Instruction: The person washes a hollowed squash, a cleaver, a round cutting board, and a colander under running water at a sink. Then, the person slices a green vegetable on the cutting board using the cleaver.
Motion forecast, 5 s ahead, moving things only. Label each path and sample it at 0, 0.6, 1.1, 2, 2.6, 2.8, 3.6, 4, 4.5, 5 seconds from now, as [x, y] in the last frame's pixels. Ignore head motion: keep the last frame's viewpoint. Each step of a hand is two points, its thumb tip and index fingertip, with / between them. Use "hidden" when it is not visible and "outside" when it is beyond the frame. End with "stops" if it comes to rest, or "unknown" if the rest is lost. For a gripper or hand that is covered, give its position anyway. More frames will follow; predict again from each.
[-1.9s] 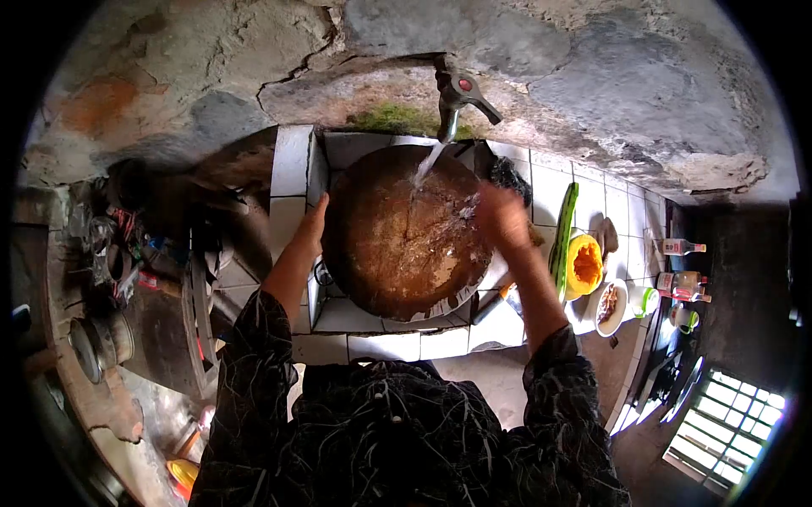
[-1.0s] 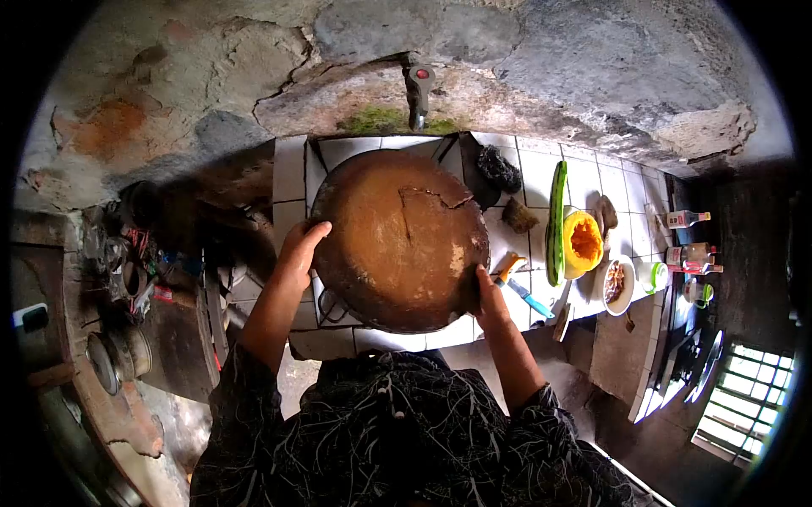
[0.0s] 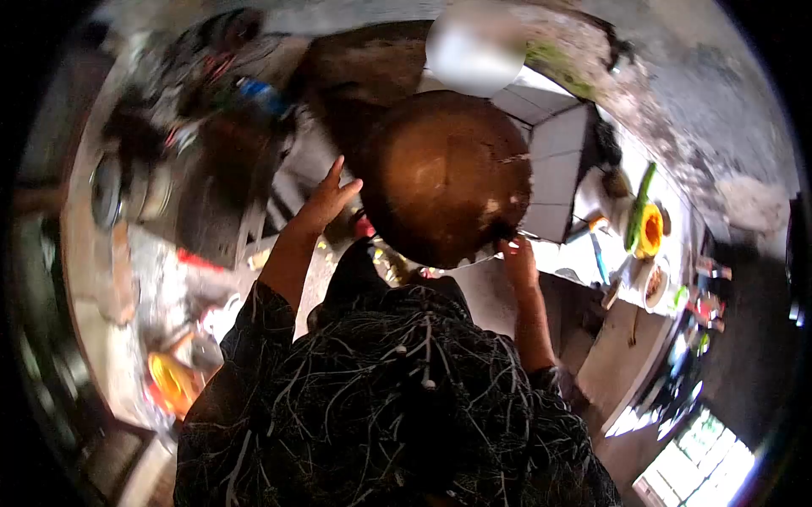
yellow plastic colander: [169, 378] [169, 378] [169, 378] [169, 375] [226, 345] [287, 360] [586, 125] [588, 107] [560, 106] [558, 98]
left hand: [356, 184]/[337, 162] [316, 421]/[313, 421] [220, 419]/[222, 416] [180, 383]/[183, 389] [236, 381]/[226, 377] [271, 390]/[260, 382] [572, 166]/[565, 148] [574, 137]/[573, 119] [572, 124]/[565, 87] [556, 125]/[553, 110]
right hand: [501, 244]/[513, 238] [532, 252]/[533, 236] [387, 316]/[387, 302] [363, 406]/[363, 398] [404, 399]/[406, 392] [464, 380]/[468, 376] [641, 96]/[658, 80] [642, 67]/[638, 47] [534, 122]/[532, 124] [603, 93]/[597, 87]

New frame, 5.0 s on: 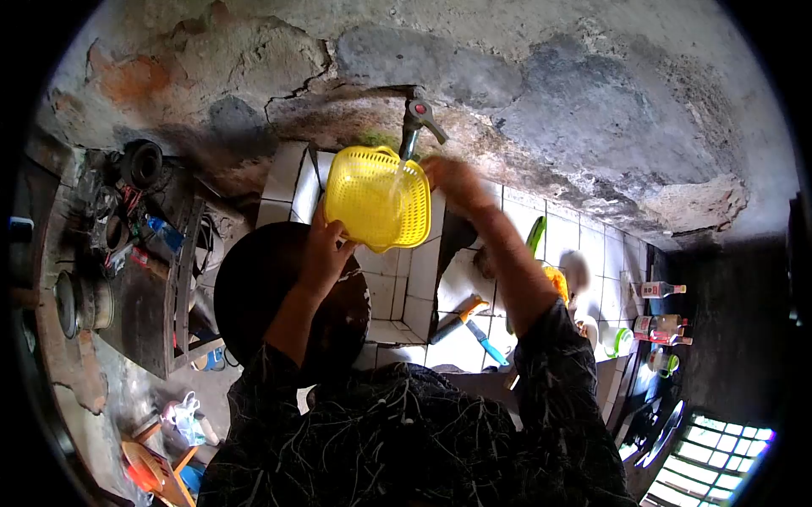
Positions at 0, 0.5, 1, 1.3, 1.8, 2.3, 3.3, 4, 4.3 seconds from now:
yellow plastic colander: [377, 199] [387, 196] [389, 222] [424, 287] [447, 311] [462, 313] stops
long green gourd: [535, 237] [535, 237] [535, 237] [535, 237] [535, 237] [519, 273] [283, 336] [275, 359] [274, 360]
steel cleaver: hidden hidden [524, 353] [524, 353] [524, 353] [543, 351] [571, 320] [332, 338] [343, 358]
orange peeler with dark handle: [462, 318] [462, 318] [464, 314] [476, 322] [506, 334] stops
left hand: [360, 240]/[351, 227] [370, 237]/[368, 228] [378, 272]/[367, 265] [412, 338]/[401, 332] [422, 366]/[428, 342] [536, 250]/[519, 236] [289, 298]/[271, 285] [277, 334]/[253, 314] [281, 338]/[254, 315]
right hand: [422, 177]/[417, 171] [484, 245]/[480, 236] [444, 340]/[450, 323] [486, 357]/[481, 342] [517, 370]/[536, 355] [526, 376]/[549, 358] [543, 374]/[552, 354] [353, 388]/[356, 366] [363, 406]/[363, 382]

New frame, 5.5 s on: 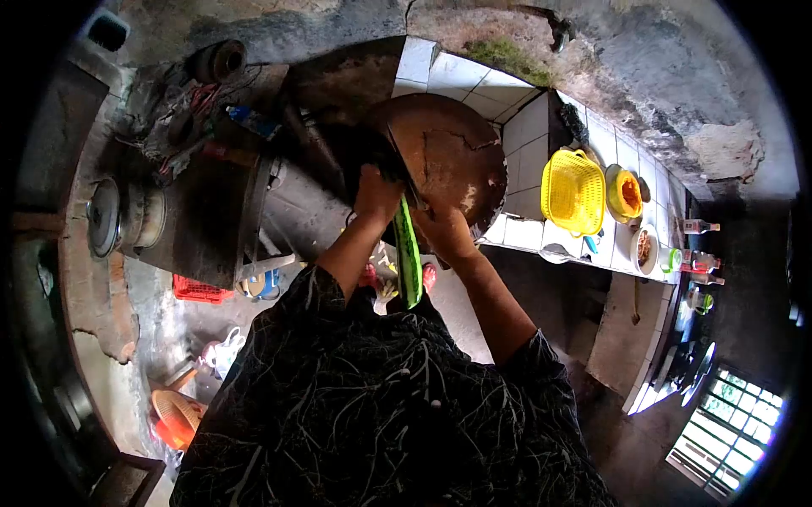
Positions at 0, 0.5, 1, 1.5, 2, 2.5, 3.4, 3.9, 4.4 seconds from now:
steel cleaver: [401, 171] [417, 168] [413, 168] [413, 164] [409, 156] [407, 156] [412, 166] [410, 164] [439, 172]
left hand: [405, 182]/[382, 174] [420, 182]/[401, 181] [415, 178]/[405, 181] [416, 183]/[406, 180] [416, 184]/[406, 181] [416, 183]/[407, 182] [422, 185]/[407, 182] [419, 187]/[404, 185] [414, 196]/[393, 179]
right hand: [416, 210]/[420, 195] [436, 212]/[438, 202] [437, 212]/[439, 204] [437, 212]/[438, 204] [440, 209]/[441, 202] [440, 210]/[441, 205] [446, 216]/[448, 211] [448, 220]/[449, 220] [451, 212]/[457, 206]

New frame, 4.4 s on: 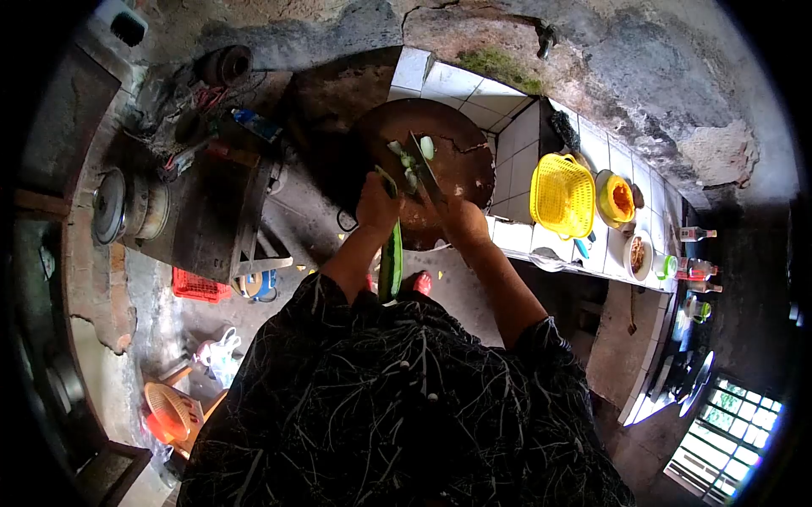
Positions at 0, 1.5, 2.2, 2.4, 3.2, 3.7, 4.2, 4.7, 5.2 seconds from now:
steel cleaver: [425, 171] [398, 181] [400, 186] [400, 188] [401, 179] [390, 175] stops
left hand: [402, 196]/[383, 179] [413, 204]/[396, 192] [407, 202]/[392, 191] [409, 200]/[395, 189] [396, 191]/[380, 178] [399, 188]/[384, 186] [399, 193]/[387, 189] [398, 187]/[388, 184] [397, 189]/[382, 183]
right hand: [435, 208]/[442, 204] [424, 225]/[424, 212] [430, 233]/[431, 226] [431, 231]/[434, 229] [425, 217]/[426, 214] [414, 215]/[414, 206] [416, 215]/[417, 211] stops

